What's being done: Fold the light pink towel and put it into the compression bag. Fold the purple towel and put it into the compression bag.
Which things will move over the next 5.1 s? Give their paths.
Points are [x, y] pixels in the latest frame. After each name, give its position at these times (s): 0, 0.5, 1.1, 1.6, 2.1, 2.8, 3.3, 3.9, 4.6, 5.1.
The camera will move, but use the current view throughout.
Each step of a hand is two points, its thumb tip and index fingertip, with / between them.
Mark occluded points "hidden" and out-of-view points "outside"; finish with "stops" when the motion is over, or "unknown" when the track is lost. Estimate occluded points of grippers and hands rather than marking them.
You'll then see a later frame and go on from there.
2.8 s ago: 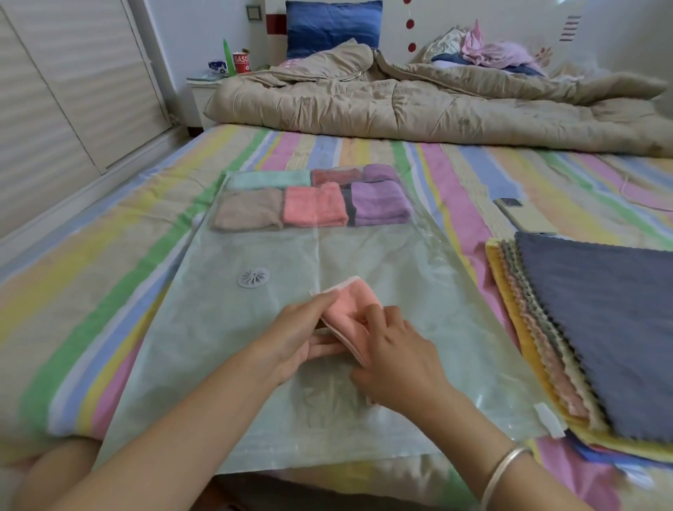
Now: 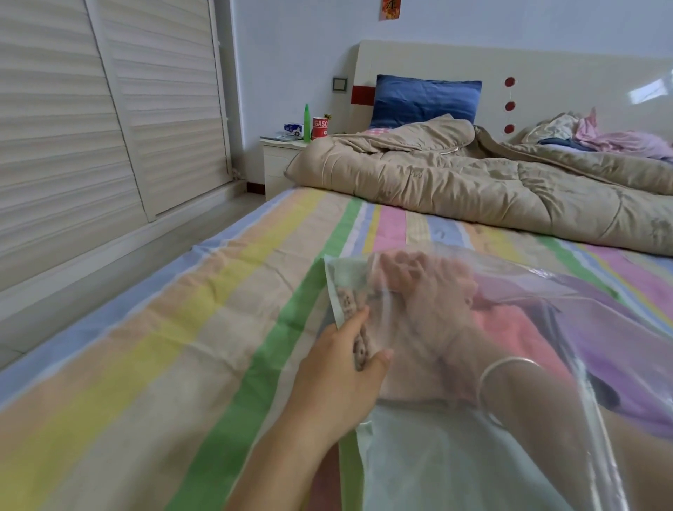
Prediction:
light pink towel: [421, 274] [409, 274] [395, 275] [384, 273] stops
clear plastic compression bag: [494, 406] [493, 412] [474, 412] [467, 484] stops
left hand: [391, 342]/[371, 293] [393, 343]/[372, 293] [351, 353]/[351, 306] outside/[532, 479] unknown

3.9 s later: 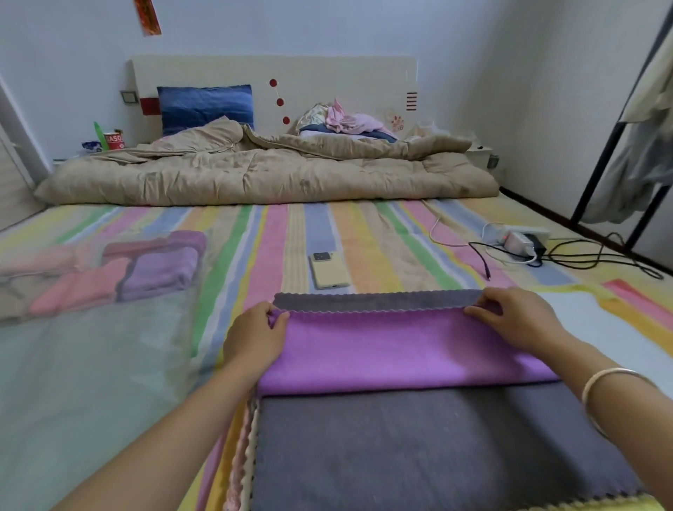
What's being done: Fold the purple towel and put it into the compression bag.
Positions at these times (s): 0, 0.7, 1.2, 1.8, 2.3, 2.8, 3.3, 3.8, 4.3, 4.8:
purple towel with gray backing: [405, 348] [389, 334] [392, 335] [397, 331] [351, 330] [339, 329] [329, 332] [339, 333] stops
left hand: [282, 310]/[278, 318] [308, 298]/[306, 281] [352, 344]/[339, 303] [350, 344]/[338, 304] [292, 306]/[305, 314] [301, 318]/[296, 301] [285, 320]/[271, 298] [352, 336]/[346, 300] [351, 334]/[342, 300] [348, 342]/[342, 302]
right hand: [465, 308]/[482, 315] [401, 318]/[406, 303] [481, 325]/[493, 306] [494, 339]/[508, 334] [315, 396]/[317, 358] [352, 356]/[322, 350] [357, 340]/[366, 305] [376, 377]/[377, 311] [397, 357]/[392, 309] [390, 377]/[373, 329]

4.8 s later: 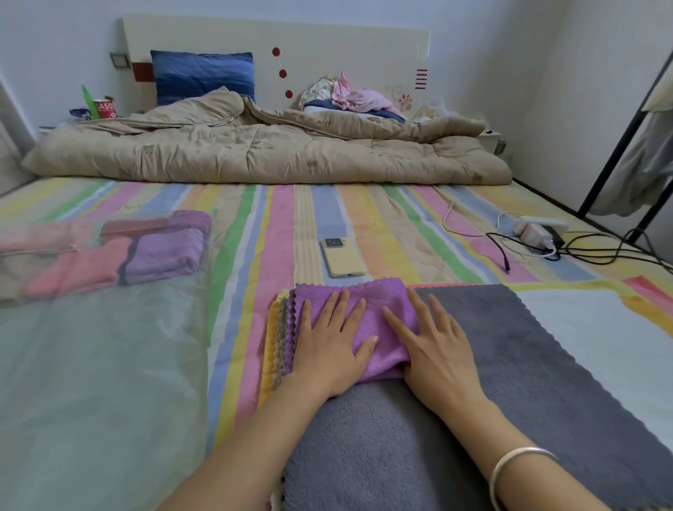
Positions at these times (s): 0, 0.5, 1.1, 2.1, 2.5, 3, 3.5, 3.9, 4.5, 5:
purple towel with gray backing: [360, 329] [363, 326] [320, 320] [209, 344] [49, 457] [9, 467] [18, 471] [30, 480] outside outside
clear plastic compression bag: [100, 348] [100, 348] [100, 348] [100, 348] [100, 348] [100, 348] [100, 348] [100, 348] [69, 350] [29, 359]
left hand: [373, 337]/[362, 293] [372, 336]/[361, 293] [283, 290]/[298, 299] [203, 297]/[212, 323] [41, 421]/[59, 429] outside/[15, 425] outside outside outside outside
right hand: [412, 372]/[395, 322] [407, 342]/[410, 325] [313, 361]/[310, 330] [203, 349]/[198, 338] [70, 449]/[101, 378] [15, 473]/[20, 441] outside/[34, 447] [25, 505]/[27, 471] outside outside

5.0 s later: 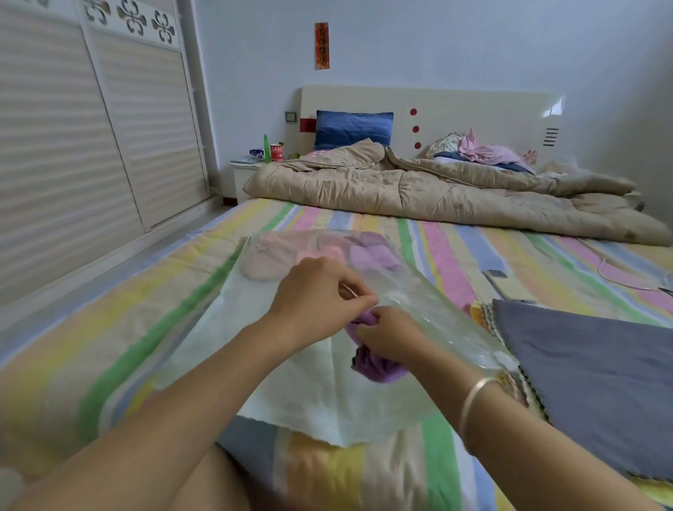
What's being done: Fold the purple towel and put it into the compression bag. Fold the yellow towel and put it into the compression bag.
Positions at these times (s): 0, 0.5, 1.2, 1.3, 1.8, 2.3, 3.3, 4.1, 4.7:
purple towel with gray backing: [375, 348] [346, 250] [334, 239] stops
yellow towel with gray backing: [599, 374] [599, 374] [599, 374] [599, 374] [599, 374] [599, 374] [599, 374] outside [622, 376]
clear plastic compression bag: [331, 311] [329, 319] [285, 323] stops
left hand: [376, 300]/[374, 301] [266, 221]/[271, 221] [279, 262]/[280, 255] [279, 262]/[281, 256] [279, 265]/[282, 259] [290, 313]/[288, 293] [492, 428]/[486, 419] [579, 391]/[566, 396] [516, 326]/[510, 339]
right hand: [359, 323]/[359, 331] [351, 273]/[349, 267] [334, 242]/[327, 231] [328, 240]/[324, 225] [323, 249]/[324, 233] [333, 321]/[337, 302] [581, 478]/[589, 452] [620, 442]/[615, 435] outside

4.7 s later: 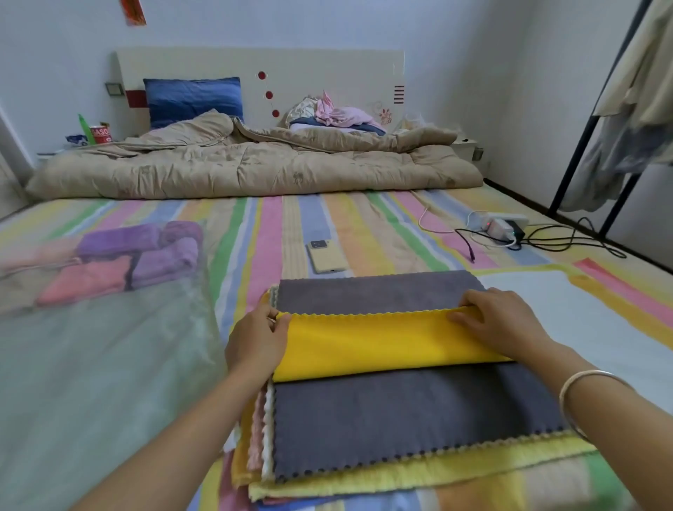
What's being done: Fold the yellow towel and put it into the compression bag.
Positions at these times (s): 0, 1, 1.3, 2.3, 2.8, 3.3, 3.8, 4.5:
yellow towel with gray backing: [384, 337] [382, 307] [381, 307] [349, 305] [338, 305] [328, 311] [341, 307] [342, 310]
left hand: [285, 309]/[275, 327] [321, 280]/[318, 262] [350, 315]/[336, 283] [287, 290]/[308, 309] [303, 287]/[297, 299] [285, 302]/[278, 316] [303, 293]/[295, 267] [351, 314]/[342, 281]
right hand: [451, 308]/[464, 310] [392, 299]/[397, 277] [464, 299]/[483, 284] [318, 353]/[290, 342] [365, 291]/[360, 268] [359, 293]/[365, 276] [374, 335]/[377, 281] [400, 338]/[400, 296]

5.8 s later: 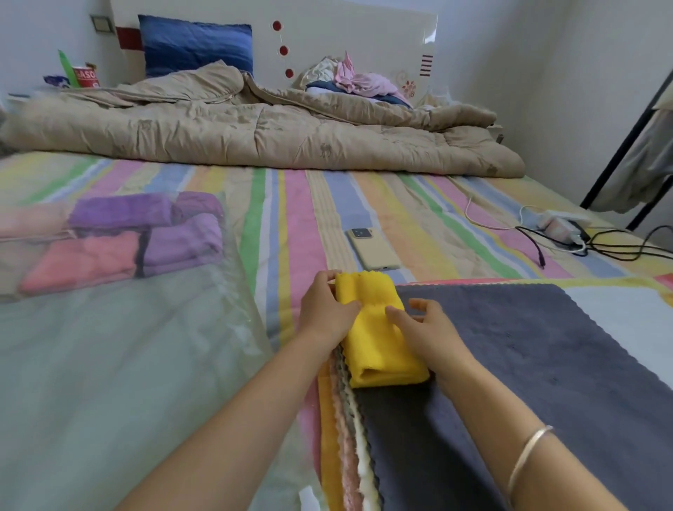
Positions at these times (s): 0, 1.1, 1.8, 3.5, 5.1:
yellow towel with gray backing: [376, 329] outside outside outside hidden
clear plastic compression bag: [121, 342] [121, 342] [121, 342] [225, 383] [213, 336]
left hand: [359, 297]/[341, 271] [78, 454]/[80, 455] outside unknown
right hand: [386, 306]/[405, 298] [98, 498]/[97, 488] outside outside/[18, 381] unknown

